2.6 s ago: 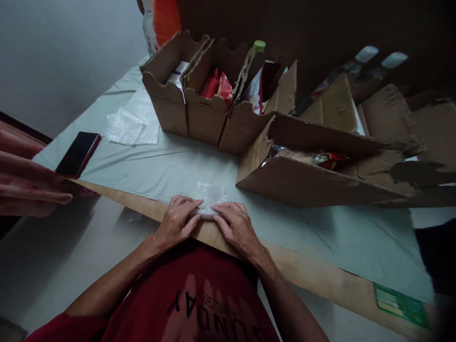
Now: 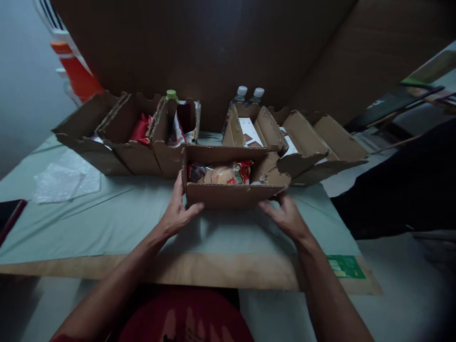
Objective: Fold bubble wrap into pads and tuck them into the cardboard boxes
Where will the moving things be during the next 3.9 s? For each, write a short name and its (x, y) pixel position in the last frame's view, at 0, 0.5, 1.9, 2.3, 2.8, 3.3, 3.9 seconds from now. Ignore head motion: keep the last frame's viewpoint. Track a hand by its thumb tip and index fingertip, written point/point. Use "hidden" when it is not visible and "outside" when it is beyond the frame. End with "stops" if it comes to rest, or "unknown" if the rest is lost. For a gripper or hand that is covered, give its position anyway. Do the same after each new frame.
cardboard box with clear and red snack bag: (232, 179) (184, 197) (243, 197) (236, 192) (218, 154) (215, 132) (215, 132)
bubble wrap piece: (256, 183) (223, 209) hidden hidden hidden hidden hidden
right hand: (257, 200)/(261, 186) (223, 226)/(227, 213) (256, 229)/(258, 221) (247, 232)/(246, 230) (236, 215)/(232, 206) (233, 220)/(228, 215) (176, 154)/(175, 151)

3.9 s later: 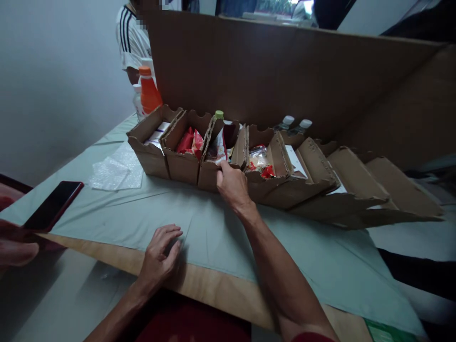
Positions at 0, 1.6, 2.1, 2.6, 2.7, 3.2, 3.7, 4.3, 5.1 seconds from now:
cardboard box with white and maroon pouch: (223, 155) (283, 206) (268, 203) stops
bubble wrap piece: (109, 175) (109, 175) (107, 172) (118, 201) (135, 220) (182, 284) (208, 270) (220, 255) (215, 256)
left hand: (176, 239)/(183, 234) (215, 243)/(219, 219) (123, 189)/(123, 181) (108, 198)/(110, 203) (109, 224)/(114, 227) (134, 276)/(142, 284) (174, 246)/(176, 226) (189, 244)/(198, 241) (182, 238)/(183, 237)
right hand: (220, 170)/(217, 167) (276, 259)/(290, 246) unknown

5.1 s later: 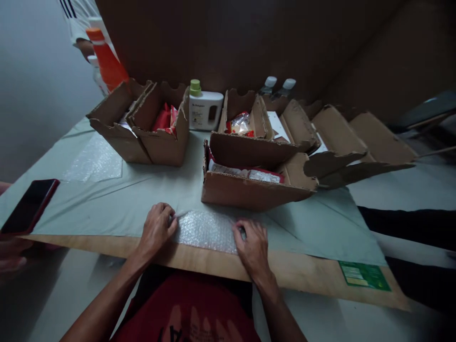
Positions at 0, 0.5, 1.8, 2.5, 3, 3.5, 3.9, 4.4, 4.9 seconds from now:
bubble wrap piece: (205, 231) (180, 226) (172, 218) (170, 218) (179, 248) (275, 154) (237, 163) (237, 164) (239, 166)
left hand: (172, 219)/(173, 219) (178, 203)/(181, 189) (168, 220)/(173, 210) (166, 219)/(166, 209) (175, 251)/(175, 242) (211, 236)/(216, 212) (205, 229)/(212, 223) (201, 223)/(207, 218) (198, 205)/(192, 180)
right hand: (236, 227)/(234, 228) (198, 247)/(189, 244) (187, 229)/(184, 223) (183, 228)/(177, 220) (190, 255)/(190, 230) (288, 170)/(281, 165) (250, 157)/(246, 162) (256, 163)/(254, 170) (348, 191)/(347, 178)

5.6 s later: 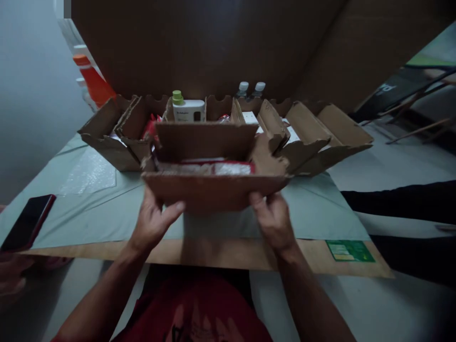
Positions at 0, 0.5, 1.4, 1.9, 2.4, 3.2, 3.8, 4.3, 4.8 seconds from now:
cardboard box with white and maroon pouch: (212, 169) (195, 194) (198, 173) (186, 138) (185, 123) stops
cardboard box with red snack packets: (142, 128) (142, 128) (142, 128) (142, 128) (142, 128) (147, 183) (201, 183) (216, 164) (216, 164)
bubble wrap piece: (203, 161) (190, 181) (205, 168) hidden hidden hidden hidden hidden hidden
left hand: (190, 204)/(173, 175) (168, 211)/(162, 195) (196, 219)/(179, 183) (176, 175)/(176, 171) (183, 179)/(178, 169) (124, 217)/(115, 204) (167, 205)/(165, 193) (129, 192)/(129, 183) (71, 181)/(74, 182)
right hand: (255, 196)/(249, 183) (226, 230)/(229, 208) (218, 210)/(221, 202) (210, 200)/(209, 191) (206, 197)/(203, 193) (183, 206)/(179, 204) (222, 208)/(229, 199) (235, 206)/(244, 194) (238, 209)/(242, 200)

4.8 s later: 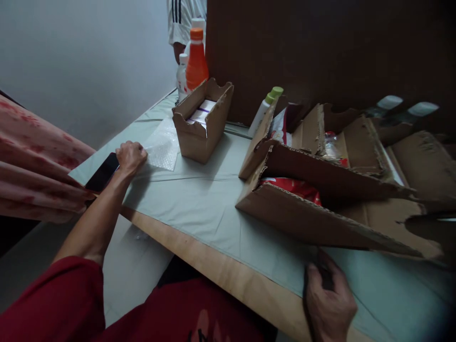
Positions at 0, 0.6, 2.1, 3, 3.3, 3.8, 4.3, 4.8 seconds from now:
long bubble wrap strip: (158, 147) (207, 214) (262, 263) (255, 250) (265, 255) (270, 278) (215, 224) (208, 215)
left hand: (144, 152)/(145, 154) (236, 241)/(237, 245) (208, 219)/(211, 220) (225, 231)/(233, 224) (219, 226)/(232, 216) (206, 197)/(212, 197) (195, 275)/(210, 249) (195, 240)/(193, 216)
right hand: (313, 265)/(318, 253) (241, 252)/(242, 229) (324, 288)/(321, 288) (255, 262)/(250, 245) (320, 279)/(315, 264) outside (213, 275)/(207, 274) (217, 264)/(209, 251)

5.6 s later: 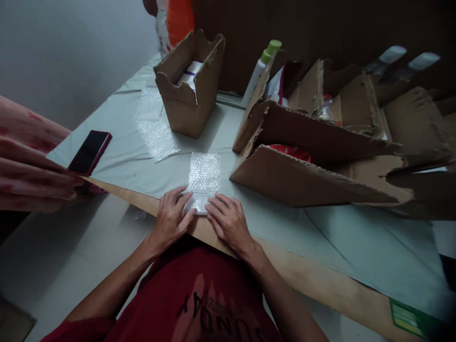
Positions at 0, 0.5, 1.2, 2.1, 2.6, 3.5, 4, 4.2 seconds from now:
cardboard box with red snack packets: (310, 160) (310, 160) (310, 160) (310, 160) (310, 160) (309, 167) (267, 197) (360, 183)
long bubble wrap strip: (204, 182) (206, 186) (206, 194) (280, 180) (331, 171) (341, 176) (310, 205) (383, 195)
left hand: (192, 209)/(194, 195) (194, 197)/(196, 185) (188, 203)/(187, 191) (264, 165)/(286, 147) (260, 162)/(282, 160) (261, 179)/(247, 135) (232, 231)/(214, 176) (285, 224)/(255, 151)
right hand: (210, 216)/(203, 208) (210, 212)/(204, 200) (213, 202)/(208, 194) unknown

